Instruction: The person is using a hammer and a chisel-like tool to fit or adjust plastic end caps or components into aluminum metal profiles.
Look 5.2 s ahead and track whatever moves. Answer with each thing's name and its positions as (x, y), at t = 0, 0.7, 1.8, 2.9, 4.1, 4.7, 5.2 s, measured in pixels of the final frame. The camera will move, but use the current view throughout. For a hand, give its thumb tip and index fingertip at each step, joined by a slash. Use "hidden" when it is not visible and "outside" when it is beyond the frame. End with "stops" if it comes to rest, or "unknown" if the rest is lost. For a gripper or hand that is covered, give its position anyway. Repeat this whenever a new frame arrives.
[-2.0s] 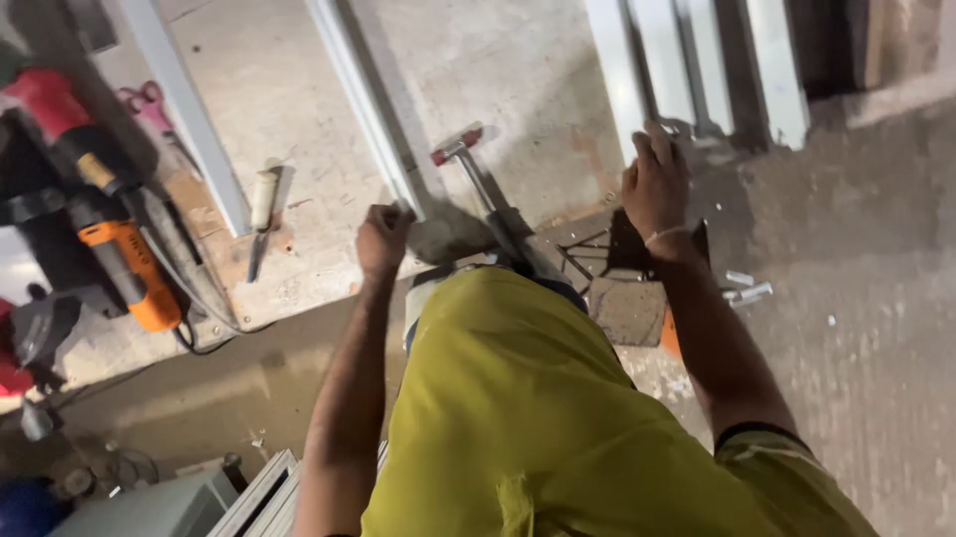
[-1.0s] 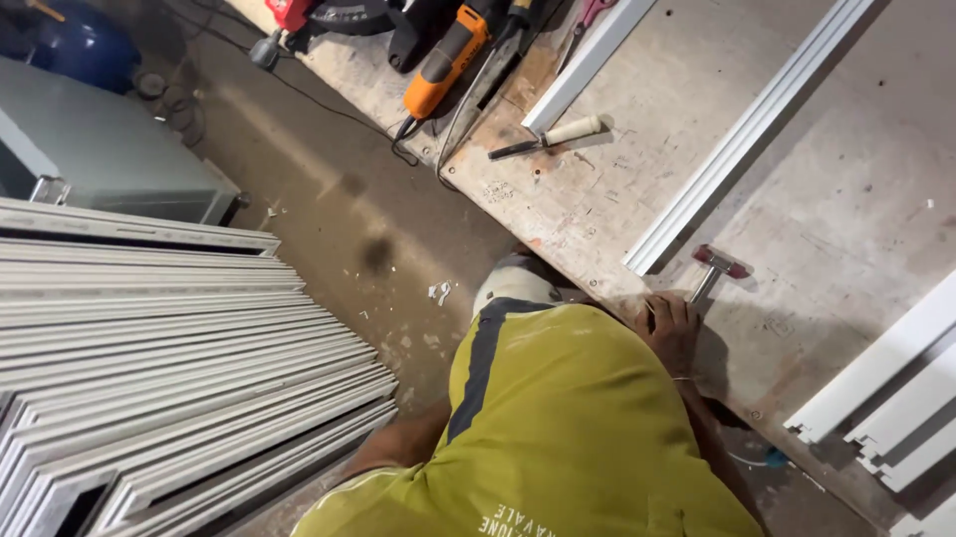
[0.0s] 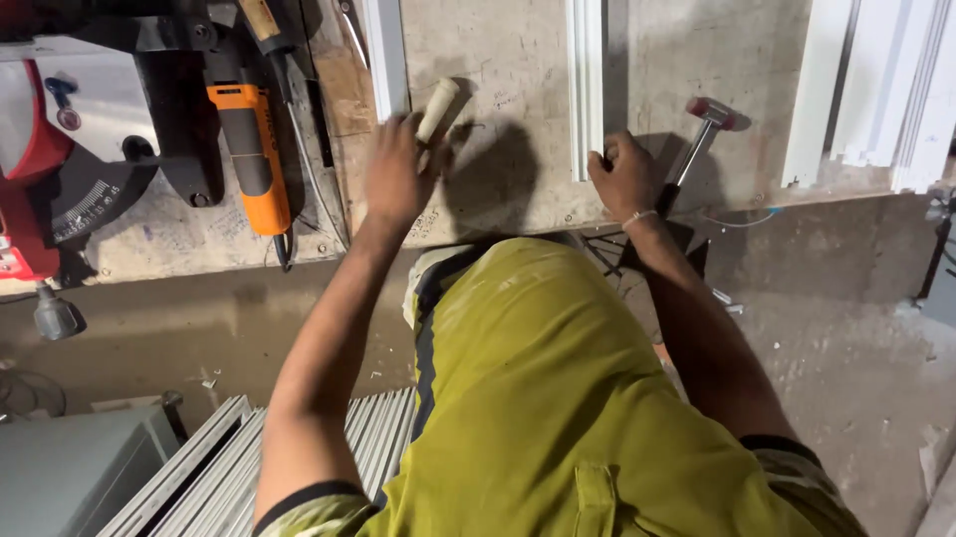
chisel with a cream handle: (432, 127) (511, 105) (531, 108) (564, 105) (547, 104) (559, 114) (561, 114)
red-faced mallet with a black grip: (683, 169) (670, 199) (663, 203) (683, 177) (669, 242) (727, 226) (652, 178)
white aluminum profile: (587, 82) (623, 132) stops
left hand: (444, 144)/(418, 114) (572, 116)/(554, 95) (585, 128)/(561, 108) (608, 138)/(587, 111) (597, 138)/(572, 110) (608, 147)/(590, 113) (607, 153)/(587, 112)
right hand: (587, 152)/(601, 140) (648, 224)/(666, 210) (640, 222)/(663, 215) (677, 217)/(688, 167) (653, 273)/(675, 225) (683, 250)/(721, 216) (641, 204)/(659, 157)

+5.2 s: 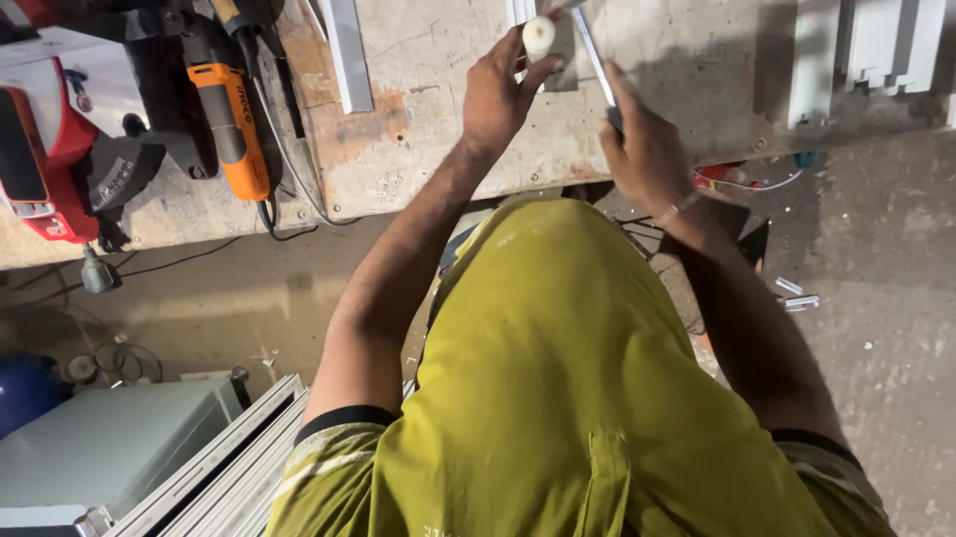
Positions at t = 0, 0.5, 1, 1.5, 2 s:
red-faced mallet with a black grip: (605, 82) (568, 64) (565, 64) (612, 73) (642, 111)
left hand: (560, 64)/(535, 23) (541, 68)/(526, 37) (541, 68)/(524, 35) (543, 73)/(527, 38) (543, 79)/(529, 42)
right hand: (606, 119)/(619, 60) (585, 110)/(577, 56) (586, 113)/(582, 58) (604, 115)/(616, 58) (626, 146)/(635, 96)

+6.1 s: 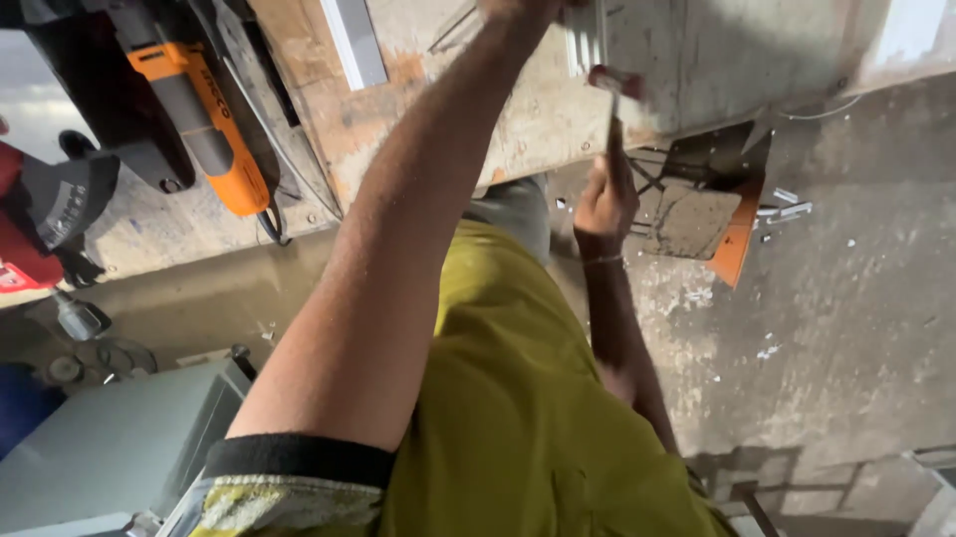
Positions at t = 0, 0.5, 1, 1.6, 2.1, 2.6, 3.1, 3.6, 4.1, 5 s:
chisel with a cream handle: hidden hidden hidden (446, 26) (535, 49) (519, 35) (498, 17) (536, 1) (602, 55) (612, 33)
red-faced mallet with a black grip: (612, 142) (620, 115) (689, 45) (659, 163) (659, 163) (659, 163) (659, 163) (659, 163) (624, 148) (652, 202)
white aluminum profile: hidden hidden (582, 12) (611, 45) (626, 57) (590, 43) (532, 11) hidden hidden hidden
right hand: (597, 150)/(610, 118) (602, 138)/(622, 99) (621, 56)/(646, 34) (630, 126)/(617, 128) (610, 124)/(610, 116) (628, 105)/(630, 90) (547, 15)/(551, 3) (610, 47)/(616, 38) (602, 66)/(643, 13) (673, 112)/(677, 100)

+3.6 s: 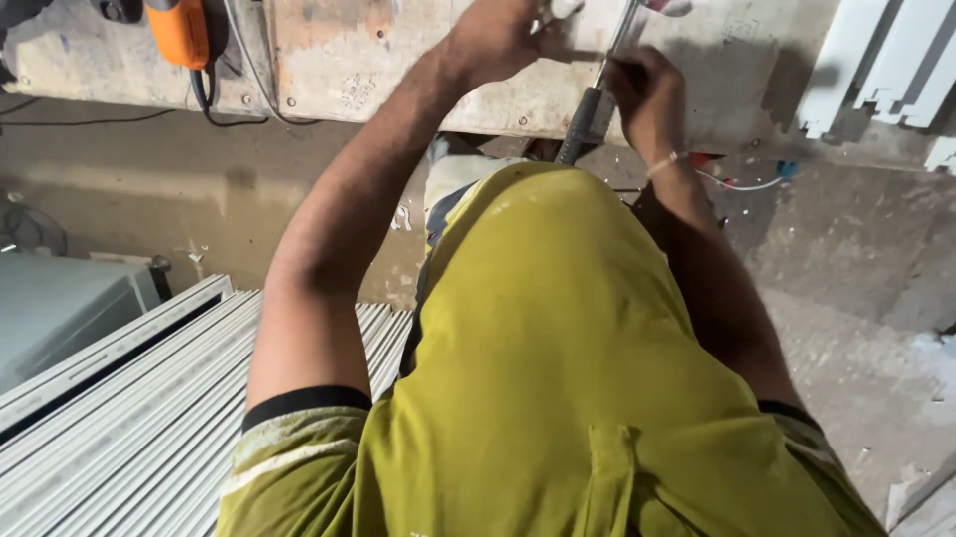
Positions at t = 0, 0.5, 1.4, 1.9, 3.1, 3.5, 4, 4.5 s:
chisel with a cream handle: (556, 12) (603, 33) (611, 50) (599, 52) (563, 24) (551, 31) (562, 26) (566, 30)
red-faced mallet with a black grip: (597, 82) (608, 84) (621, 131) (620, 141) (701, 156) (704, 152) (717, 151) (723, 154)
left hand: (562, 34)/(564, 4) (606, 56)/(669, 10) (595, 76)/(616, 42) (587, 70)/(599, 45) (576, 45)/(555, 3) (565, 50)/(575, 18) (576, 45)/(570, 11) (576, 51)/(573, 13)
right hand: (606, 67)/(612, 64) (596, 89)/(636, 54) (646, 136)/(650, 129) (671, 149)/(690, 96) (687, 165)/(725, 123) stops

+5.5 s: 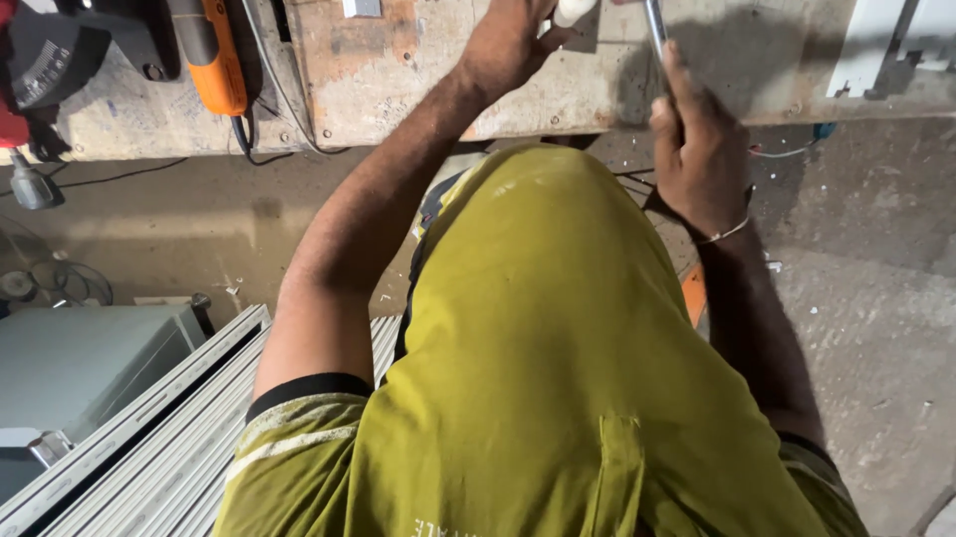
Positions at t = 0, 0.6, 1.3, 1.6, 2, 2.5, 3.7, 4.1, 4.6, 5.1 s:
chisel with a cream handle: (568, 12) (568, 14) (539, 13) (536, 10) (541, 14) (548, 20) outside outside (410, 1) (410, 1)
red-faced mallet with a black grip: (662, 52) (642, 54) (703, 92) (697, 91) (694, 90) (682, 100) (639, 58) stops
white aluminum profile: (559, 32) (559, 32) (559, 32) (559, 32) (559, 32) (559, 32) outside outside outside hidden
left hand: (570, 43)/outside (570, 41)/(574, 7) (564, 43)/(554, 2) (558, 31)/outside (564, 40)/(555, 7) (566, 46)/(557, 5) (450, 26)/outside (462, 18)/outside outside unknown
right hand: (661, 107)/(673, 56) (644, 108)/(652, 59) (682, 122)/(715, 75) (676, 122)/(709, 74) (672, 123)/(707, 74) (660, 128)/(688, 84) outside outside (846, 283)/(818, 221) (914, 121)/outside

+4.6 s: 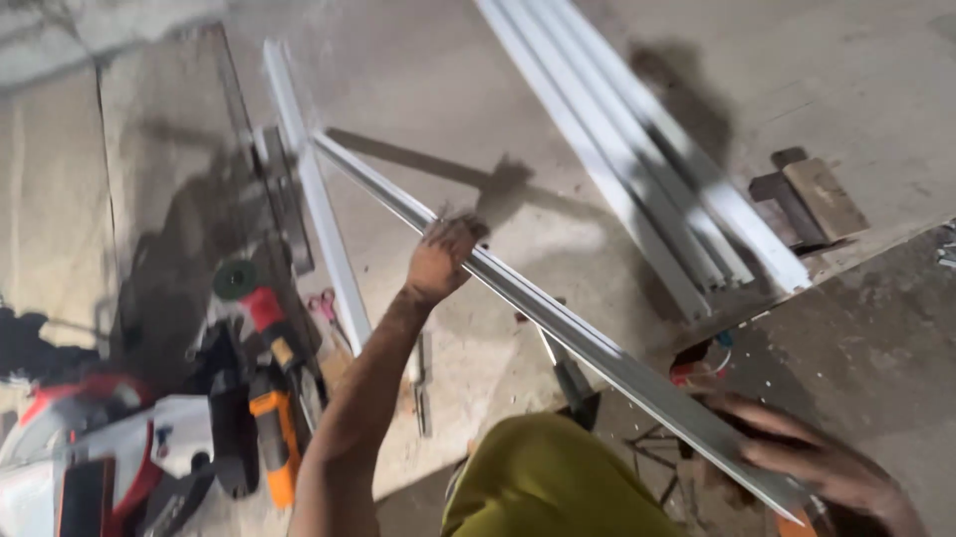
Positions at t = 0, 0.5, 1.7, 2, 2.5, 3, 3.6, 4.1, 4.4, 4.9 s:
chisel with a cream handle: (420, 382) (420, 382) (420, 382) (420, 382) (420, 382) (428, 363) (449, 342) (473, 328) (477, 331) (484, 331)
red-faced mallet with a black grip: (559, 362) (559, 362) (559, 362) (538, 346) (536, 355) stops
white aluminum profile: (500, 276) (676, 96) (436, 243) (436, 321) stops
left hand: (471, 258)/(485, 229) outside/(588, 2) (423, 383)/(413, 381) (421, 386)/(403, 370) (493, 428)/(495, 396) (435, 382)/(409, 366) (461, 346)/(452, 334) (481, 336)/(478, 319) (481, 337)/(485, 322) (494, 343)/(491, 332)
right hand: (753, 446)/(718, 410) (680, 341)/(773, 297) (481, 290)/(488, 289) (523, 345)/(523, 339) (529, 428)/(523, 413) (487, 340)/(493, 332) (518, 339)/(526, 336) (589, 384)/(598, 388) (582, 377)/(590, 381) (551, 373)/(557, 350)

